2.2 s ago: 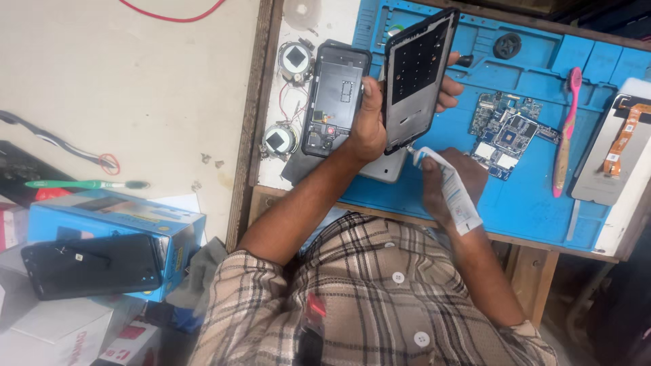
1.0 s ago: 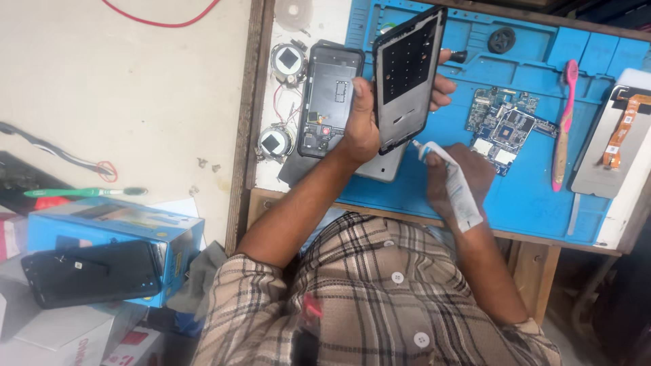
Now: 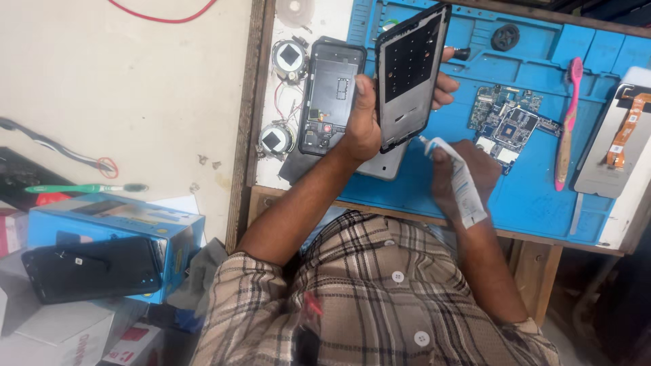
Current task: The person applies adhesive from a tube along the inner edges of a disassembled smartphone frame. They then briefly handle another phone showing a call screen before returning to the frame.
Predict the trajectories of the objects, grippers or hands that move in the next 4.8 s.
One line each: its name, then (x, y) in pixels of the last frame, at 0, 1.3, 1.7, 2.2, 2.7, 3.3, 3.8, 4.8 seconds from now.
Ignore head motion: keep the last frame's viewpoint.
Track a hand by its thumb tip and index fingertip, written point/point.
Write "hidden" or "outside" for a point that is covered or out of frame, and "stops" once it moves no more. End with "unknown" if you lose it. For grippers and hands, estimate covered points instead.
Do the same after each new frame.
black and silver smartphone frame: (411, 78) (408, 75) (409, 75) (406, 74) (406, 73) (394, 74) (421, 105) (437, 126)
white and blue adhesive tube: (462, 182) (462, 178) (467, 175) (466, 178) (465, 175) (562, 168) (565, 158) (523, 123)
left hand: (356, 82)/(436, 57) (357, 82)/(436, 56) (354, 79)/(436, 56) (356, 80)/(435, 55) (354, 77)/(434, 56) (336, 53)/(436, 46) (368, 69)/(460, 74) (395, 94)/(468, 117)
right hand: (434, 145)/(440, 157) (436, 139)/(441, 148) (442, 135)/(446, 144) (438, 138)/(444, 148) (440, 135)/(445, 144) (570, 134)/(525, 130) (563, 126)/(527, 111) (496, 75)/(504, 90)

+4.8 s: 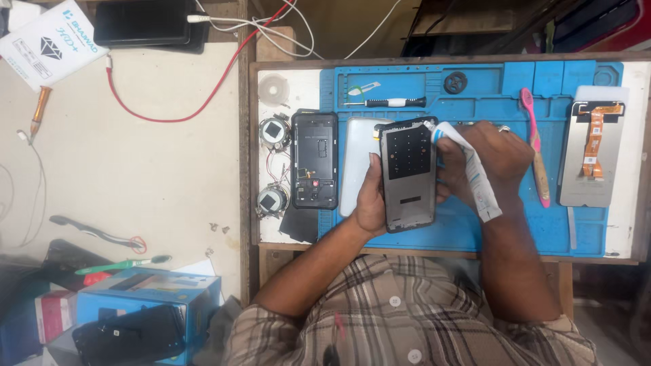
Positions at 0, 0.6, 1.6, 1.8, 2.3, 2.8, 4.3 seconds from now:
black and silver smartphone frame: (409, 175) (410, 175) (411, 175) (413, 175) (420, 177) (424, 181) (429, 183)
white and blue adhesive tube: (473, 169) (473, 168) (467, 169) (475, 168) (491, 172) (481, 172) (488, 178)
left hand: (366, 154)/(435, 162) (369, 154)/(438, 164) (370, 155)/(439, 165) (371, 154)/(441, 160) (384, 171)/(439, 147) (390, 177)/(439, 153) (406, 185)/(437, 156)
right hand: (438, 135)/(453, 141) (442, 132)/(455, 138) (441, 136)/(457, 144) (449, 132)/(466, 145) (463, 133)/(469, 147) (451, 133)/(460, 146) (461, 140)/(468, 155)

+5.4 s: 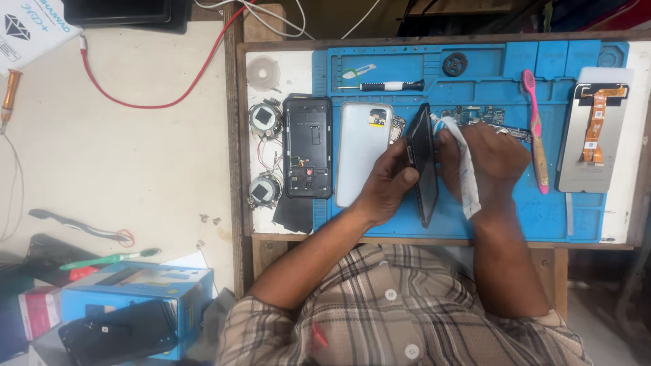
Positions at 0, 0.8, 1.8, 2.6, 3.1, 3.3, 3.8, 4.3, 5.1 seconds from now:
black and silver smartphone frame: (423, 165) (424, 165) (428, 166) (429, 167) (430, 168) (430, 168) (414, 164) (404, 159) (425, 177)
white and blue adhesive tube: (465, 164) (462, 179) (461, 202) (463, 220) (464, 230) (465, 234) (547, 235) (535, 220) (514, 174)
left hand: (412, 173)/(429, 137) (416, 172)/(427, 137) (422, 175)/(432, 135) (426, 174)/(431, 136) (428, 176)/(431, 137) (428, 175)/(432, 137) (386, 167)/(426, 131) (370, 153)/(423, 126) (396, 174)/(448, 145)
right hand: (443, 126)/(455, 138) (444, 145)/(450, 151) (447, 173)/(451, 175) (450, 193)/(452, 196) (451, 204)/(456, 209) (450, 206)/(456, 211) (513, 205)/(497, 201) (514, 194)/(494, 193) (481, 135)/(482, 146)

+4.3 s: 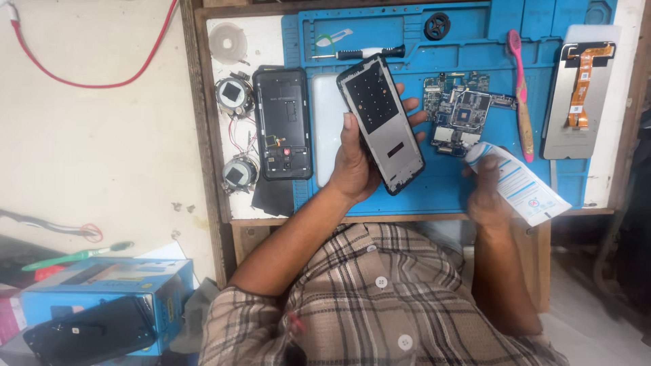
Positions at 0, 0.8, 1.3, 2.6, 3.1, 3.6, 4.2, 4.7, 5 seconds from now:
black and silver smartphone frame: (380, 124) (402, 141) (404, 142) (406, 143) (405, 143) (405, 144) (359, 117) stops
white and blue adhesive tube: (516, 183) (494, 132) (487, 130) (478, 134) (481, 136) (481, 137) (492, 196) (466, 197) (465, 196)
left hand: (342, 117)/(399, 88) (370, 138)/(426, 107) (375, 140)/(427, 109) (378, 140)/(426, 113) (379, 143)/(422, 113) (380, 144)/(422, 112) (311, 125)/(370, 81) (311, 130)/(365, 89) (313, 133)/(366, 89)
right hand: (495, 158)/(475, 158) (459, 90)/(461, 104) (447, 90)/(450, 104) (445, 91)/(446, 102) (448, 93)/(450, 107) (447, 91)/(449, 106) (460, 161)/(454, 170) (430, 164)/(434, 179) (431, 163)/(432, 177)

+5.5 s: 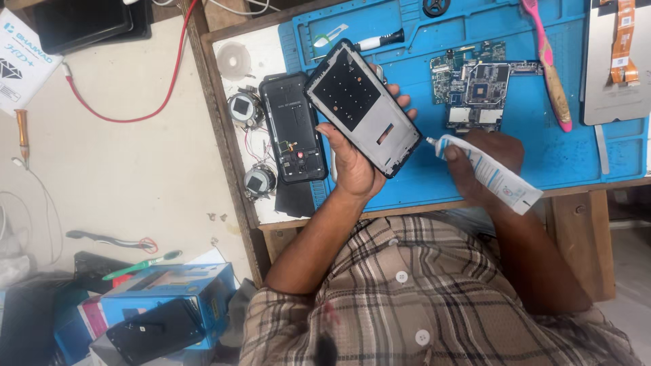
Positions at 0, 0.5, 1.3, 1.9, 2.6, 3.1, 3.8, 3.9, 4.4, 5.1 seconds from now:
black and silver smartphone frame: (363, 109) (365, 109) (383, 113) (388, 109) (407, 121) (410, 130) stops
white and blue adhesive tube: (490, 174) (489, 172) (568, 156) (559, 145) (564, 145) (566, 111) (311, 155) (292, 142) (347, 125) (336, 127)
small black tube cap: hidden hidden hidden hidden hidden hidden (465, 125) (475, 121) (437, 123) (408, 130)
left hand: (317, 128)/(370, 75) (319, 130)/(373, 78) (304, 116)/(394, 85) (296, 117)/(402, 92) (407, 131)/(424, 121) (423, 172)/(378, 97) (310, 154)/(306, 131) (307, 150)/(296, 123) (370, 127)/(370, 110) (350, 128)/(360, 118)
right hand: (445, 144)/(452, 156) (444, 141)/(452, 156) (533, 132)/(515, 130) (526, 127)/(525, 113) (516, 129)/(517, 129) (544, 127)/(534, 129) (460, 136)/(451, 122) (480, 119)/(481, 110) (430, 133)/(433, 116) (398, 142)/(403, 129)

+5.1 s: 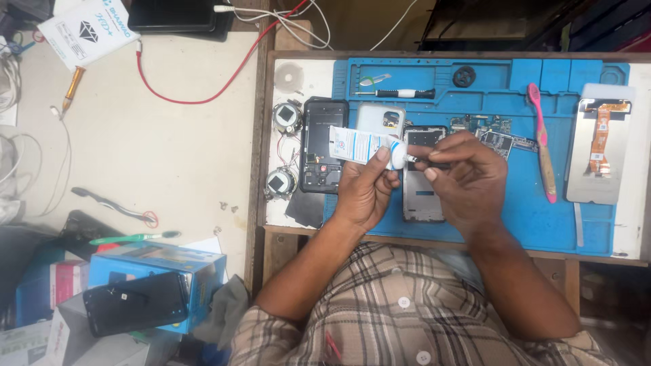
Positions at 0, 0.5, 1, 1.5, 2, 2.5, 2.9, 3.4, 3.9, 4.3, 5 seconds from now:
white and blue adhesive tube: (367, 147) (368, 151) (361, 155) (263, 130) (217, 156) (226, 164) stops
small black tube cap: (435, 164) (435, 168) (433, 168) (311, 153) (216, 141) (234, 153) (234, 153) (234, 153) (234, 153) hidden hidden
smartphone with lit call screen: hidden hidden hidden hidden hidden (451, 298) (445, 301) (464, 312) (535, 240) (262, 142) (311, 107)
left hand: (381, 150)/(392, 145) (383, 153)/(394, 148) (387, 158)/(391, 150) (272, 141)/(278, 138) (188, 166)/(205, 148) (261, 162)/(271, 139) (432, 256)/(446, 242) (375, 217)/(389, 207) (400, 217)/(426, 205) (216, 144)/(270, 103) (243, 80)/(329, 88)
right hand: (425, 171)/(434, 159) (428, 175)/(436, 165) (430, 175)/(436, 167) (432, 236)/(427, 219) (461, 288)/(467, 283) (436, 293)/(449, 266) (451, 305)/(452, 289) (464, 320)/(470, 307) (561, 291)/(585, 302) (328, 190)/(317, 180) (317, 92)/(284, 38)

